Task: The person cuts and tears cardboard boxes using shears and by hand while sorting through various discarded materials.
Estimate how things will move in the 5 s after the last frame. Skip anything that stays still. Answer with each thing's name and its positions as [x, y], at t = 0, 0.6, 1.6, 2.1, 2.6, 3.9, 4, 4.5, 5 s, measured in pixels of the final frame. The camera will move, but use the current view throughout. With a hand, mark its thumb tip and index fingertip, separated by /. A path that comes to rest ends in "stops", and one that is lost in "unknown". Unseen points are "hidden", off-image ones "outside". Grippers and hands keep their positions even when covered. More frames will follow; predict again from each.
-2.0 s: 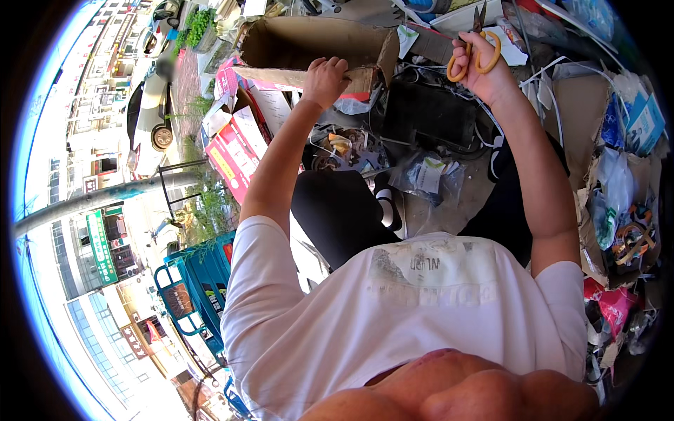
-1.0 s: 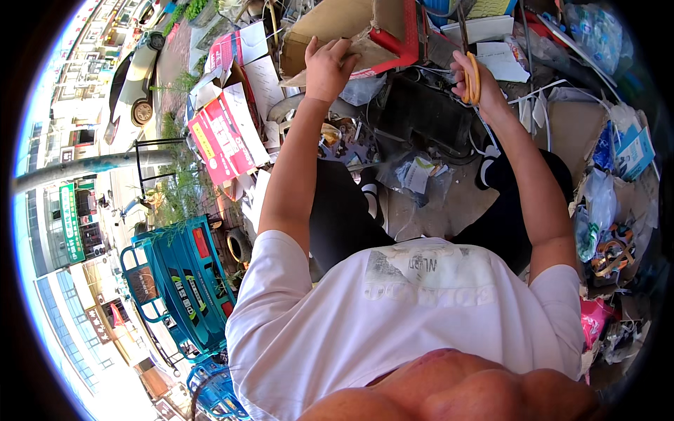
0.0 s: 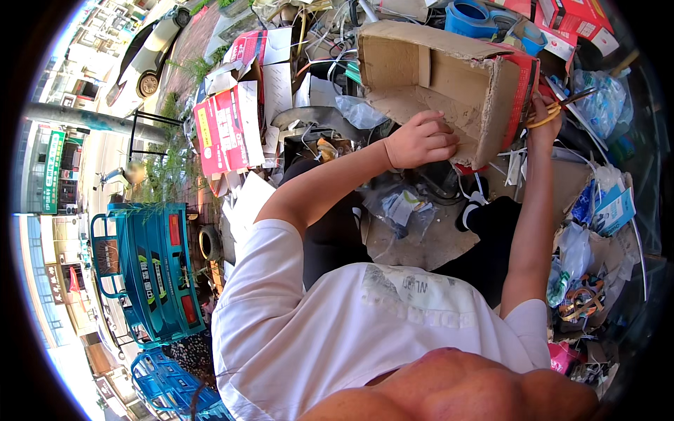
red and white cardboard box: [448, 93] [426, 139] [422, 132] [438, 139] [437, 141] [436, 142] [436, 142] [441, 137] [444, 140]
orange-handled shears: [556, 106] [453, 100] [481, 172] [482, 181] [475, 178] [471, 150] [473, 149] [477, 144] [480, 143]
left hand: [439, 151]/[452, 146] [417, 142]/[403, 133] [412, 104]/[413, 97] [434, 113]/[433, 108] [428, 119]/[430, 112] [413, 131]/[416, 121] [415, 128]/[415, 122] [411, 134]/[422, 117] [419, 128]/[423, 120]
right hand: [534, 93]/[539, 96] [445, 102]/[457, 100] [474, 183]/[489, 178] [474, 182]/[492, 182] [463, 176]/[474, 186] [478, 131]/[447, 154] [480, 131]/[448, 154] [485, 126]/[452, 145] [488, 125]/[453, 144]

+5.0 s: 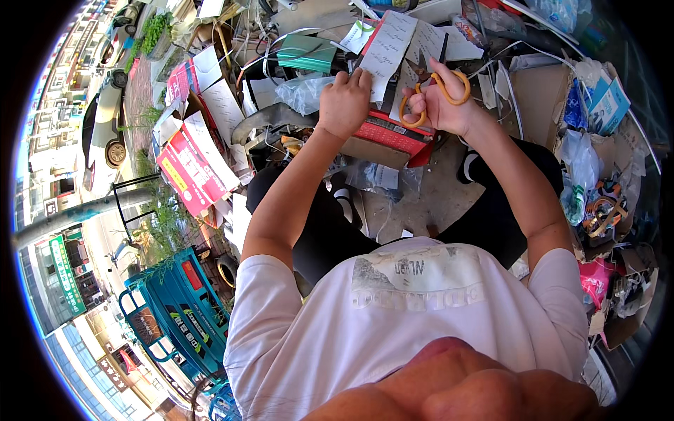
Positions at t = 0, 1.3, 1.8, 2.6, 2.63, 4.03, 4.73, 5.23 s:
red and white cardboard box: [394, 93] [414, 108] [401, 88] [384, 60] [380, 62] [410, 20] [391, 40] [396, 37]
orange-handled shears: [433, 81] [483, 41] [476, 43] [493, 62] [489, 61] [503, 29] [443, 89] [443, 82]
left hand: [362, 91]/[363, 81] [351, 109]/[360, 87] [358, 103]/[365, 81] [279, 60]/[282, 52] [271, 60]/[276, 52] [351, 51]/[347, 31] [373, 70]/[375, 41] [367, 64]/[364, 36]
right hand: [434, 58]/[404, 93] [468, 48]/[481, 47] [456, 50]/[483, 51] [477, 58]/[477, 58] [476, 57]/[476, 57] [473, 31]/[492, 22] [437, 75]/[427, 99] [439, 69]/[428, 96]

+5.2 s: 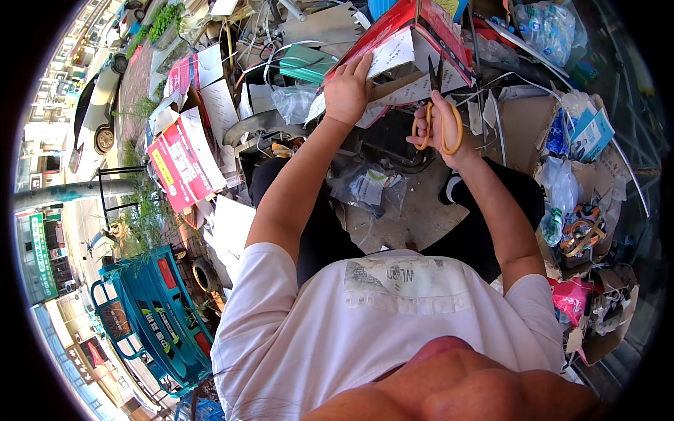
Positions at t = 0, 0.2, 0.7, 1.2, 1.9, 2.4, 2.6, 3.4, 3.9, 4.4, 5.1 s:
red and white cardboard box: [398, 58] [400, 57] [391, 60] [390, 61] [397, 65] [390, 56] [384, 54] [391, 52] [350, 62] [361, 68] [362, 67]
orange-handled shears: [436, 103] [439, 101] [471, 116] [473, 114] [450, 111] [444, 70] [440, 62] [477, 60] [409, 89] [440, 87] [424, 82]
left hand: [368, 80]/[369, 54] [354, 66]/[352, 45] [330, 66]/[333, 53] [327, 69]/[330, 57] [334, 73]/[338, 60] [361, 66]/[360, 49] [381, 72]/[381, 56] [326, 54]/[318, 27] [360, 57]/[334, 24] [361, 61]/[338, 18] [341, 56]/[330, 28]
right hand: [434, 92]/[421, 116] [432, 94]/[426, 115] [464, 115]/[462, 133] [468, 117]/[468, 134] [443, 114]/[451, 130] [414, 69]/[441, 67] [410, 57]/[444, 63] [452, 59]/[463, 54] [393, 97]/[407, 83] [423, 74]/[437, 64] [421, 82]/[426, 66]

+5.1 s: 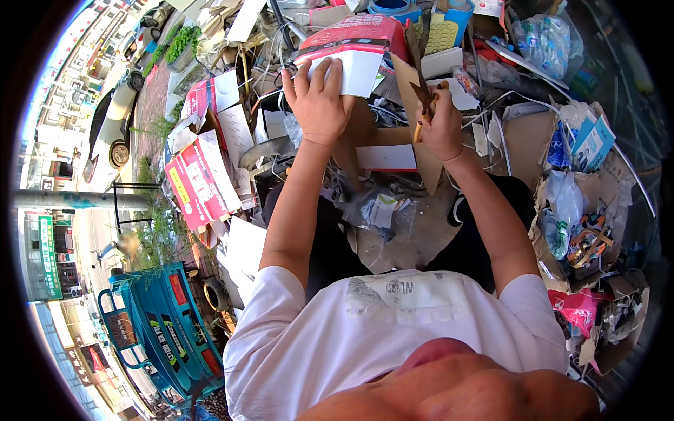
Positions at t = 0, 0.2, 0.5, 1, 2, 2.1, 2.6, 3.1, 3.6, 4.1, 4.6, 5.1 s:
red and white cardboard box: [369, 95] [393, 92] [394, 97] [387, 87] [196, 136] [159, 162] [154, 190] [153, 176] [159, 181] [184, 228] stops
orange-handled shears: [425, 107] [412, 116] [432, 110] [444, 99] [387, 149] [357, 136] [251, 133] [439, 110] [443, 108] [460, 107] [497, 98] [503, 109]
left hand: [350, 85]/[339, 59] [333, 89]/[331, 53] [325, 98]/[321, 65] [382, 108]/[383, 106] [358, 115]/[359, 97] [339, 106]/[341, 93] [274, 103]/[275, 99] [181, 134]/[185, 123] [198, 121]/[203, 121] [266, 102]/[276, 101] [333, 87]/[337, 89] [374, 108]/[373, 105]
right hand: [423, 107]/[427, 92] [414, 108]/[420, 97] [434, 104]/[438, 88] [418, 90]/[432, 79] [334, 152]/[352, 129] [315, 146]/[323, 124] [244, 149]/[242, 134] [419, 106]/[421, 99] [427, 110]/[429, 105] [447, 99]/[446, 107] [485, 84]/[484, 91] [500, 97]/[491, 99]

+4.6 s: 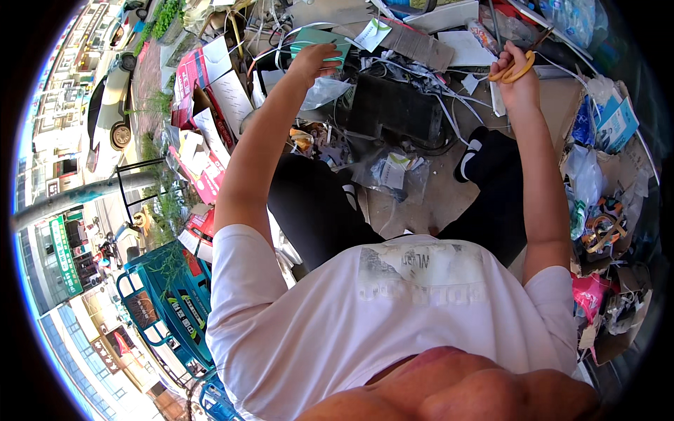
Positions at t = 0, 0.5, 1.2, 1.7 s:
orange-handled shears: [521, 61] [530, 77] [531, 83] [522, 79]
flat brown cardboard piece: [417, 45] [417, 45] [416, 65] [367, 21]
left hand: [331, 45]/[336, 46] [379, 63]/[378, 59] [400, 44]/[403, 39] [363, 30]/[359, 27]
right hand: [508, 44]/[506, 52] [527, 62]/[516, 63] [534, 78]/[521, 75] [518, 64]/[506, 64]

